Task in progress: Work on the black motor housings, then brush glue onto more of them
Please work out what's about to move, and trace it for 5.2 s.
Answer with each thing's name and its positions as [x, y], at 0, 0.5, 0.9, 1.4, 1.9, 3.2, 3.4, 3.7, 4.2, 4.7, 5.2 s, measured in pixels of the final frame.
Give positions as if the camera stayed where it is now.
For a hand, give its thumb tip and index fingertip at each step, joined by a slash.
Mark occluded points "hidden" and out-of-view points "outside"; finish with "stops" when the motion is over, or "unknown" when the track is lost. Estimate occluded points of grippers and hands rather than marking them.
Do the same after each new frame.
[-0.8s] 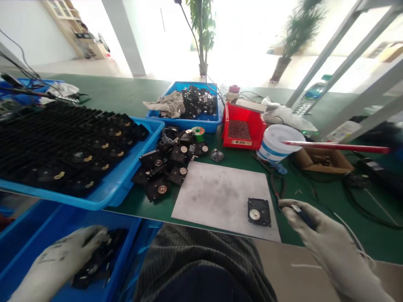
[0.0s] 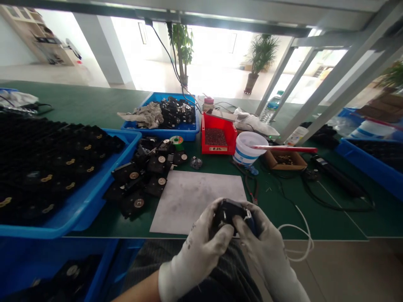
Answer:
black motor housing with silver disc: [228, 216] [208, 241] [204, 227] [206, 226] [209, 223] [202, 223] [207, 221] [204, 221] [203, 237] stops
blue connector with white cable: [251, 221] [238, 242] [231, 232] [230, 232] [227, 217] [220, 225] [229, 220] [225, 233] [226, 244] [220, 243] [228, 234]
left hand: [225, 226]/[222, 199] [212, 260]/[219, 224] [204, 229]/[213, 216] [209, 228]/[215, 222] [209, 222]/[214, 214] [201, 224]/[206, 218] [207, 225]/[206, 206] [199, 219]/[203, 208] [206, 246]/[210, 220] [201, 251]/[213, 219] [201, 250]/[210, 218]
right hand: [236, 213]/[236, 204] [222, 238]/[215, 235] [215, 226]/[211, 222] [216, 224]/[214, 228] [214, 215]/[211, 213] [213, 221]/[207, 215] [212, 214]/[212, 216] [223, 212]/[218, 230] [229, 227]/[218, 222] [222, 228]/[211, 221] [212, 241]/[215, 214]

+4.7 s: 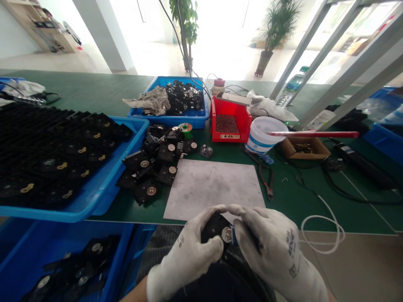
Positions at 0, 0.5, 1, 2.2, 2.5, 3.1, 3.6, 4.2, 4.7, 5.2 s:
black motor housing with silver disc: [217, 230] [217, 228] [221, 226] [221, 218] [219, 212] [222, 218] [223, 221] [223, 208] [222, 216] [226, 207]
blue connector with white cable: [239, 234] [246, 225] [241, 214] [249, 203] [246, 221] [247, 225] [247, 229] [244, 215] [242, 221] [244, 198]
left hand: [217, 240]/[229, 209] [217, 239]/[225, 208] [217, 230]/[227, 210] [220, 220]/[223, 207] [220, 209]/[205, 189] [223, 220]/[229, 212] [222, 223]/[229, 213] [219, 209]/[227, 198] [221, 215]/[229, 207] [229, 218]/[222, 186]
right hand: [241, 219]/[229, 212] [229, 231]/[230, 204] [229, 219]/[226, 215] [234, 205]/[231, 198] [226, 225]/[228, 213] [233, 219]/[228, 211] [234, 223]/[230, 216] [230, 207]/[224, 201] [233, 214]/[228, 210] [228, 193]/[224, 200]

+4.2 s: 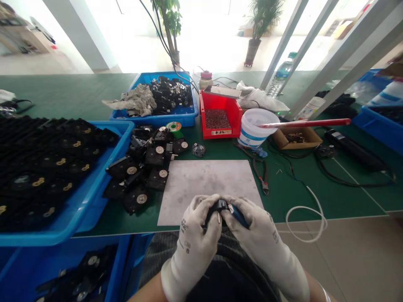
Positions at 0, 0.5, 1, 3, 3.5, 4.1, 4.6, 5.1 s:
black motor housing with silver disc: [217, 211] [216, 219] [221, 208] [204, 233] stops
blue connector with white cable: [239, 216] [238, 222] [238, 197] [294, 172] stops
dark-handled cutting pliers: [261, 174] [261, 174] [261, 174] [248, 222] [270, 258] [226, 237] [247, 242] [252, 237]
left hand: [213, 212]/[220, 199] [216, 218]/[223, 209] [224, 219]/[215, 187] [207, 239]/[196, 219] [209, 240]/[197, 219] stops
right hand: [224, 209]/[217, 202] [228, 216]/[223, 212] [222, 194]/[219, 200] [231, 213]/[230, 216] [225, 230]/[224, 229] [211, 230]/[212, 235] [219, 223]/[219, 224] [228, 219]/[226, 223]

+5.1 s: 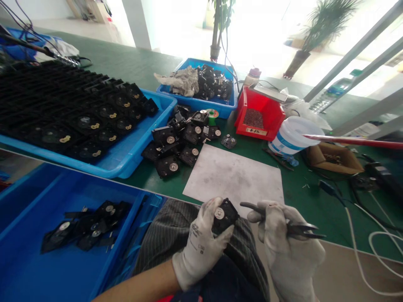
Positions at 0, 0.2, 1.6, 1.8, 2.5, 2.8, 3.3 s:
black motor housing with silver disc: [224, 216] [221, 216] [237, 198] [237, 206] [233, 212] stops
blue connector with white cable: [327, 188] [327, 188] [336, 212] [278, 219] [260, 215] stops
dark-handled cutting pliers: [288, 226] [316, 210] [292, 182] stops
left hand: [228, 223]/[220, 199] [226, 223]/[218, 198] [240, 192]/[236, 186] [248, 203]/[238, 190] [244, 218]/[239, 195] [245, 219]/[239, 195] [238, 220]/[240, 195]
right hand: [266, 203]/[257, 208] [290, 194]/[281, 188] [331, 204]/[312, 198] [276, 209]/[267, 210] [255, 205]/[249, 210] stops

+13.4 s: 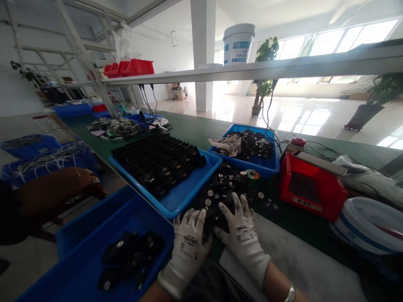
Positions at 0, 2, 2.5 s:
bunch of black motor housings: [210, 216] [140, 236] [141, 234]
left hand: [205, 231]/[204, 211] [140, 226]/[145, 218] [202, 250]/[208, 212]
right hand: [219, 228]/[220, 204] [138, 251]/[144, 231] [236, 207]/[239, 191]

